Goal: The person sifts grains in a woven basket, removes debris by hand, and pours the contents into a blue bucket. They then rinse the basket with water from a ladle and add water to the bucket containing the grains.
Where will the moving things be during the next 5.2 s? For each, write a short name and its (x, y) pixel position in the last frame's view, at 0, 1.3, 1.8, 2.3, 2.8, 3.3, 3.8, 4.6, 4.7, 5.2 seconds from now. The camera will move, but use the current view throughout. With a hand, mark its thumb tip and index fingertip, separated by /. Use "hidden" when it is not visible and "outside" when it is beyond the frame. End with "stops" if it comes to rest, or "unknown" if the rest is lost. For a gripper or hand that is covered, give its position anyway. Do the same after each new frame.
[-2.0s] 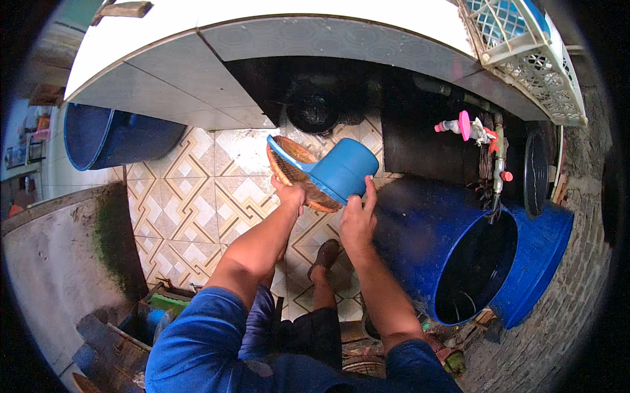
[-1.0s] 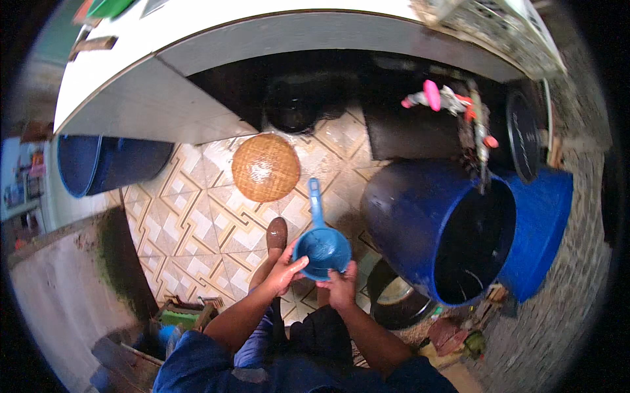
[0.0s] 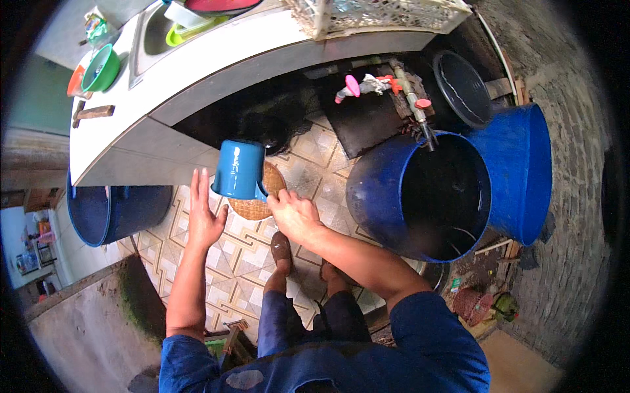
blue plastic water ladle: (240, 171) (474, 195) (385, 188) (275, 206) (280, 195) (275, 189) (261, 187) (314, 178) (316, 181) (332, 186)
small round woven bamboo basket: (258, 195) (258, 195) (258, 195) (258, 195) (263, 187) (252, 188) (249, 210) (236, 213) (244, 219) (239, 218)
left hand: (223, 206)/(205, 169) (273, 266)/(266, 257) (282, 222)/(286, 220) (266, 202)/(271, 205) (254, 212)/(260, 220) (247, 206)/(249, 207) (267, 211)/(265, 201) (215, 247)/(222, 238) (226, 246)/(236, 241) (254, 240)/(247, 247)
right hand: (282, 213)/(276, 200) (479, 235)/(476, 230) (404, 254)/(406, 235) (298, 226)/(296, 223) (298, 213)/(298, 209) (295, 206)/(294, 203) (286, 218)/(285, 209) (330, 216)/(330, 207) (332, 216)/(333, 208) (347, 229)/(347, 219)

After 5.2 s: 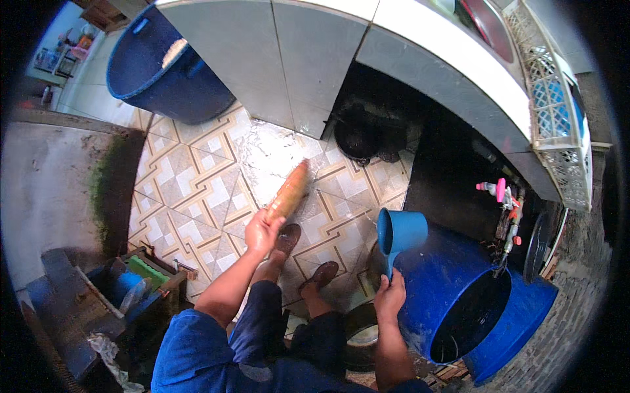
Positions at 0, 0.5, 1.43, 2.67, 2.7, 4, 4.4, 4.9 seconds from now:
blue plastic water ladle: (401, 232) (449, 254) (489, 320) (462, 294) (460, 291) (526, 59) (518, 33) (522, 43)
small round woven bamboo basket: (288, 193) (273, 210) (302, 220) (361, 214) (359, 210) (272, 138) (197, 144) (210, 155)
left hand: (282, 223)/(270, 224) (241, 296)/(240, 295) (241, 298)/(223, 297) (354, 252)/(358, 245) (354, 249)/(358, 242) (234, 132)/(218, 138) (131, 142)/(139, 153) (122, 156)/(137, 161)
right hand: (386, 278)/(392, 270) (408, 302)/(421, 296) (450, 336)/(457, 337) (442, 339)/(446, 324) (441, 336)/(445, 321) (522, 147)/(507, 134) (522, 81)/(480, 74) (437, 242)/(443, 242)

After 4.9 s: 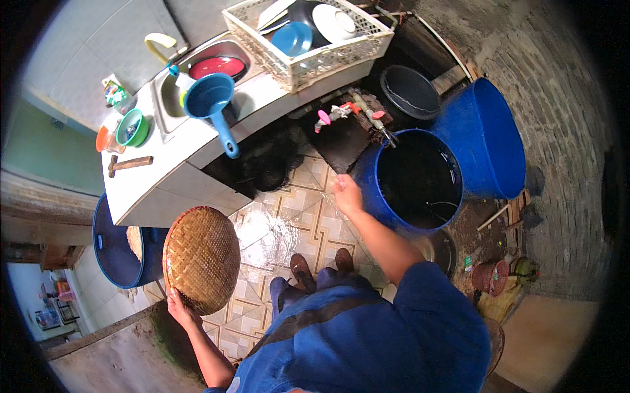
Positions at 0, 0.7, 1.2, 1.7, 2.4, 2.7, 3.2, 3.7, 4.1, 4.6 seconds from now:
small round woven bamboo basket: (202, 260) (268, 226) (265, 255) (196, 214) (213, 283) (206, 285) (206, 298) (196, 312) (210, 324) (219, 324)
left hand: (171, 290)/(178, 289) (205, 277)/(215, 259) (221, 296)/(229, 279) (167, 251)/(173, 245) (174, 310)/(185, 291) (199, 329)/(182, 313) (206, 332)/(190, 330) (203, 345)/(194, 345) (213, 358)/(210, 350) (224, 362)/(219, 354)
right hand: (331, 183)/(339, 177) (340, 209)/(319, 219) (311, 220)/(302, 220) (237, 179)/(236, 177) (252, 302)/(241, 297) (244, 281)/(236, 271) (326, 238)/(329, 226) (337, 191)/(343, 178) (387, 122)/(395, 122) (372, 115)/(377, 119)

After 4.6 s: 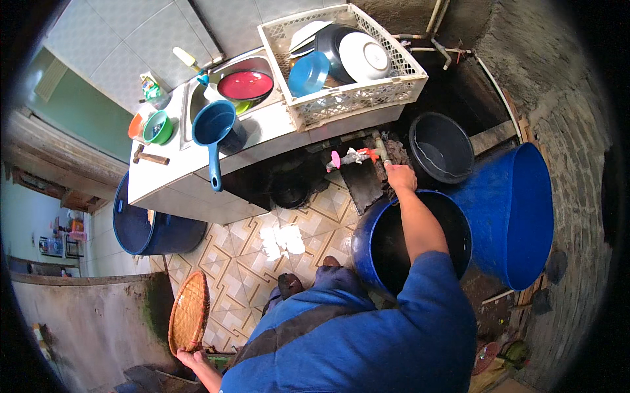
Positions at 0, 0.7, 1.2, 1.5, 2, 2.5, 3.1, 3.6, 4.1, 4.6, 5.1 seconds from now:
small round woven bamboo basket: (189, 313) (198, 322) (205, 331) (222, 335) (225, 338) (239, 341) (242, 348) (244, 346) (238, 329) (217, 307) (198, 298)
large round woven bamboo tray: outside outside outside outside outside outside outside outside (91, 340) (346, 280) (473, 345)
left hand: (180, 344)/(180, 336) (192, 352)/(190, 344) (200, 362)/(198, 354) (214, 363)/(212, 355) (220, 366)/(218, 361) (242, 361)/(232, 363) (250, 362)/(246, 367) (250, 365)/(244, 367) (226, 353)/(216, 349) (196, 332)/(190, 322) (177, 324)/(180, 315)
right hand: (388, 165)/(393, 169) (392, 170)/(400, 167) (385, 177)/(389, 170) (405, 178)/(410, 169) (336, 271)/(340, 263) (170, 373)/(171, 363) outside outside (129, 350)/(122, 336) (428, 392)/(436, 370) (435, 390)/(437, 386)

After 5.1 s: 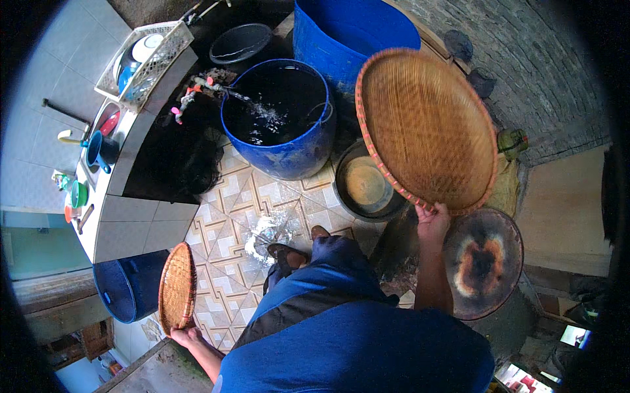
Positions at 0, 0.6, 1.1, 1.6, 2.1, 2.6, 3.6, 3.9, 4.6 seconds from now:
small round woven bamboo basket: (177, 290) (176, 261) (208, 237) (267, 206) (249, 168) (183, 290) outside outside outside
large round woven bamboo tray: (426, 132) (392, 182) (379, 178) (372, 174) stops
left hand: (173, 322)/(174, 314) (172, 306)/(168, 295) (194, 284)/(181, 269) (233, 259)/(209, 236) (186, 282)/(188, 270) (216, 336)/(216, 318) (275, 346)/(278, 333) (284, 351)/(287, 339) (273, 358)/(282, 353)
right hand: (438, 202)/(437, 197) (404, 216)/(403, 217) (383, 222)/(384, 221) (348, 192)/(344, 185) (335, 161)/(331, 142) (211, 241)/(193, 241) outside outside (146, 297)/(136, 290)

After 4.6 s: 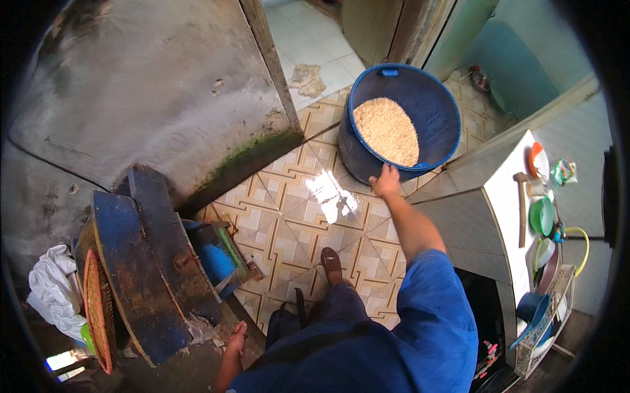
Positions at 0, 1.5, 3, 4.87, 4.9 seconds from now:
blue bucket of grains: (399, 125) (375, 165) (367, 169) (362, 276) (364, 277)
left hand: (245, 324)/(244, 322) (288, 280)/(284, 273) (312, 192)/(306, 194) (306, 244)/(311, 230) (311, 244)/(316, 229)
right hand: (372, 178)/(387, 164) (333, 228)/(343, 219) (429, 198)/(432, 205) (336, 336)/(339, 337) (334, 338)/(335, 339)

